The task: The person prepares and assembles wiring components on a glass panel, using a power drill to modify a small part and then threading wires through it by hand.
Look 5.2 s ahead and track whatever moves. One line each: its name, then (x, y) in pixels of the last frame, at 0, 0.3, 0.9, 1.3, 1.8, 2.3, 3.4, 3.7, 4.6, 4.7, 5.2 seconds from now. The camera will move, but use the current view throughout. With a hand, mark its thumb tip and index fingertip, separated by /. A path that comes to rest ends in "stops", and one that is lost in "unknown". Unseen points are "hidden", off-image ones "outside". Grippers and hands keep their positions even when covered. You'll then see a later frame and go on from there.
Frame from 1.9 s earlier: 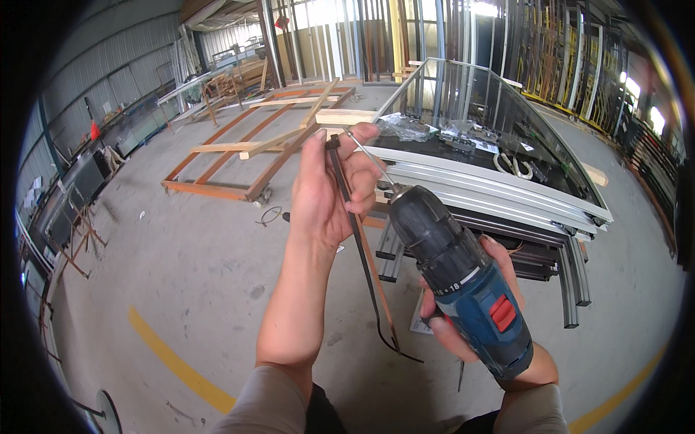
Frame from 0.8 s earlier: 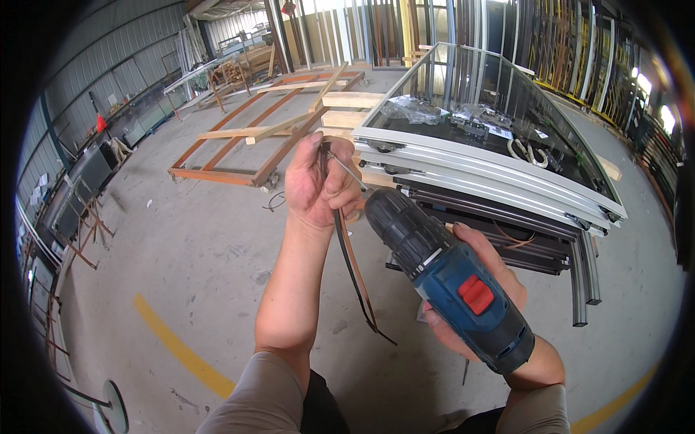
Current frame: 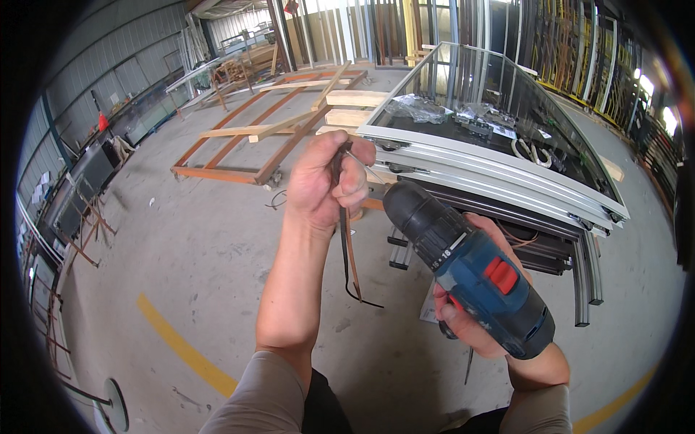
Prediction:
blue cordless drill: (476, 273) (480, 271) (478, 270) (485, 272) (489, 268) (490, 267) (479, 267) (468, 269) (418, 319) (397, 332) (396, 366)
pair of thin black and brown strips: (346, 230) (348, 234) (356, 231) (356, 234) (356, 244) (360, 237) (352, 243) (352, 241) (320, 227) (316, 228) (349, 227)
left hand: (330, 131)/(358, 156) (335, 132)/(364, 158) (347, 127)/(375, 155) (350, 122)/(380, 160) (345, 123)/(380, 161) (345, 125)/(379, 161) (361, 131)/(386, 164) (363, 133)/(387, 168) (328, 146)/(337, 161) (330, 151)/(336, 169) (349, 164)/(365, 173)
right hand: (446, 307)/(462, 223) (450, 307)/(466, 221) (453, 302)/(467, 220) (456, 308)/(473, 219) (459, 304)/(472, 215) (461, 307)/(473, 216) (459, 303)/(473, 210) (453, 298)/(468, 211) (429, 334)/(411, 283) (408, 345)/(388, 309) (390, 352)/(382, 340)

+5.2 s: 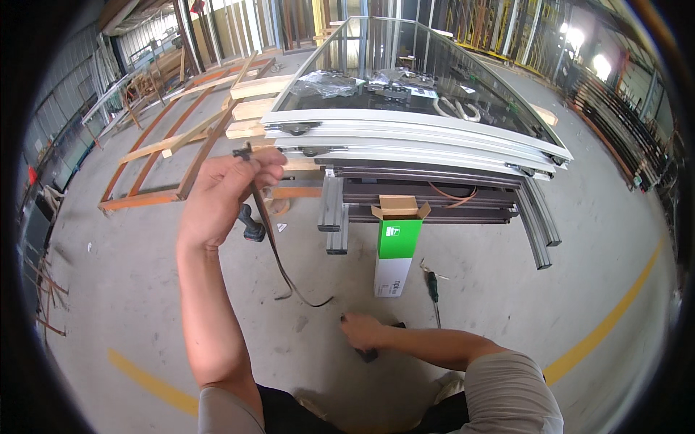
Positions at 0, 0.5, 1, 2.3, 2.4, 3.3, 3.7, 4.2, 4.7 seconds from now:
blue cordless drill: (367, 349) (365, 335) stops
pair of thin black and brown strips: (268, 230) (272, 205) (244, 194) (358, 224) (361, 226) (448, 202) (461, 330) (480, 357) (483, 356)
small silver metal fitting: hidden hidden hidden (375, 168) (379, 166) (390, 244) (393, 292) (395, 328) (395, 350)
left hand: (253, 161)/(273, 167) (235, 138)/(259, 133) (229, 136)/(256, 133) (361, 157)/(365, 149) (366, 155)/(369, 147) (388, 237)/(393, 235) (388, 330)/(387, 332) (406, 350)/(404, 354) (395, 347)/(394, 350)
right hand: (355, 338)/(344, 329) (282, 144)/(293, 151) (379, 69)/(381, 68) (385, 187)/(383, 158) (380, 203)/(370, 176) (581, 166)/(575, 166) (542, 325)/(539, 328) (539, 356)/(540, 358) (539, 352)/(538, 356)

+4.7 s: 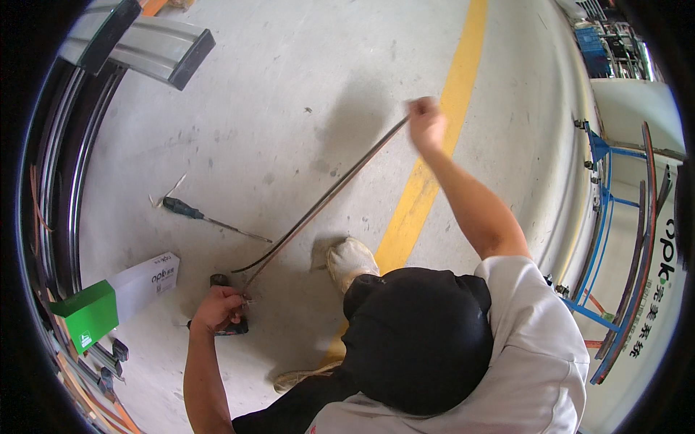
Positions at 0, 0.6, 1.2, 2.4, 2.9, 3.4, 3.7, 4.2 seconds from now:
pair of thin black and brown strips: (329, 195) (307, 213) (305, 211) (332, 196) (329, 192) (314, 207) stops
left hand: (241, 300)/(245, 302) (240, 301)/(243, 309) (239, 318)/(231, 310) (262, 287)/(260, 283) (261, 280)/(258, 272) (258, 275)/(257, 270) (257, 273)/(254, 267) (259, 274)/(252, 265)
right hand: (410, 105)/(414, 109) (285, 246)/(275, 240) (423, 126)/(420, 110) (424, 119)/(417, 116) (425, 118)/(415, 112) stops

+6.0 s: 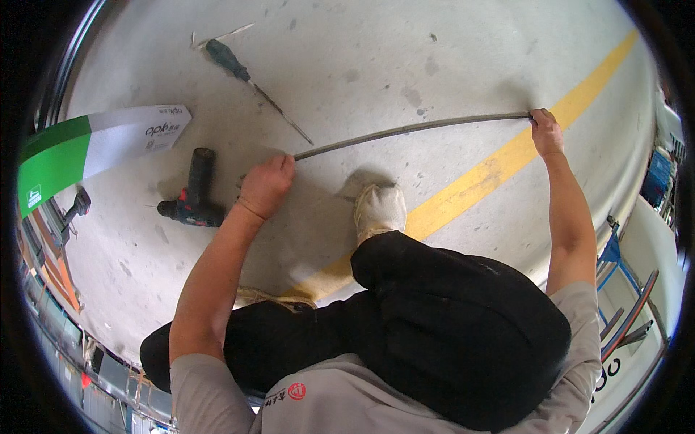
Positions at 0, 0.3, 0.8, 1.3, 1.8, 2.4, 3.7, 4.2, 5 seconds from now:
pair of thin black and brown strips: (400, 130) (385, 134) (378, 134) (365, 138) (361, 137) (365, 139) (386, 129) (399, 129) (416, 99)
left hand: (283, 174)/(287, 159) (263, 179)/(265, 168) (265, 179)/(266, 168) (266, 178)/(267, 167) (236, 194)/(229, 188) (247, 182)/(240, 177) (271, 180)/(263, 159) (270, 174)/(269, 160) (220, 155)/(219, 140)
right hand: (535, 119)/(533, 112) (537, 121)/(534, 111) (312, 174)/(301, 166) (282, 171)/(280, 168) (281, 169)/(277, 165) (279, 168)/(277, 163) (391, 150)/(388, 141) (523, 111)/(529, 121) (562, 83)/(556, 82)

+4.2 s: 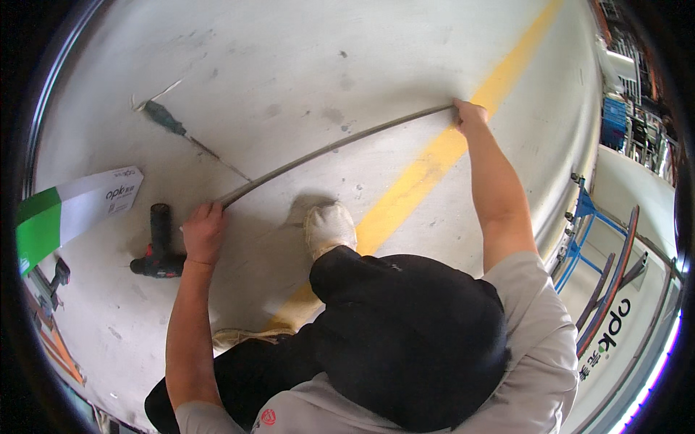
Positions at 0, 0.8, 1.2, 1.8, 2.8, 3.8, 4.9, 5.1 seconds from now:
pair of thin black and brown strips: (331, 146) (346, 113) (219, 212) hidden hidden (80, 355) (115, 395) (117, 402)
left hand: (220, 217)/(217, 204) (170, 208)/(166, 194) (117, 241)/(119, 230) unknown
right hand: (454, 98)/(462, 105) (486, 59)/(479, 60) (339, 89)/(329, 73) unknown

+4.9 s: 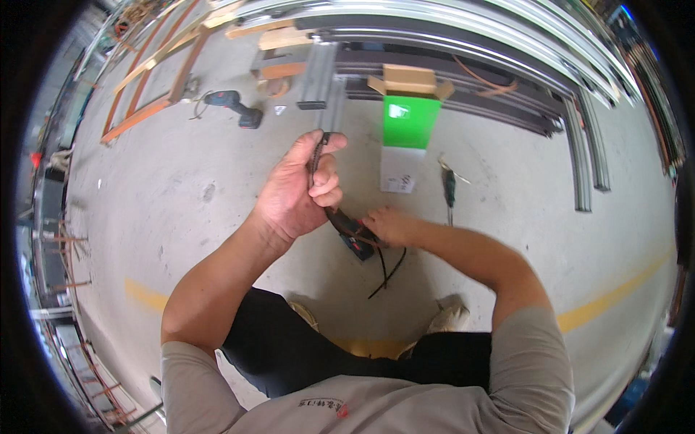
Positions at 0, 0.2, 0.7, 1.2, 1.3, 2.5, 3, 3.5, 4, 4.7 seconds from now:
blue cordless drill: (358, 239) (353, 239) (352, 201) (355, 290) (359, 275) (285, 308) (276, 351) (293, 347) (324, 317) (385, 239)
pair of thin black and brown strips: (353, 230) (323, 229) (272, 194) (202, 195) (223, 196) (260, 217) (271, 223) (279, 232) (282, 233) (292, 240)
left hand: (313, 129)/(336, 144) (284, 133)/(302, 152) (192, 149)/(206, 160) (148, 143)/(161, 148) (165, 135)/(182, 143) (179, 131)/(207, 141) (218, 135)/(252, 153) (203, 142)/(238, 158) (215, 134)/(244, 161) (231, 142)/(255, 170)
right hand: (383, 233)/(373, 222) (371, 234)/(359, 220) (385, 227)/(374, 205) (406, 245)/(392, 218) (377, 242)/(369, 225) (373, 243)/(351, 215) (397, 271)/(382, 260) (416, 271)/(390, 270) (404, 274)/(382, 263) (405, 263)/(393, 266)

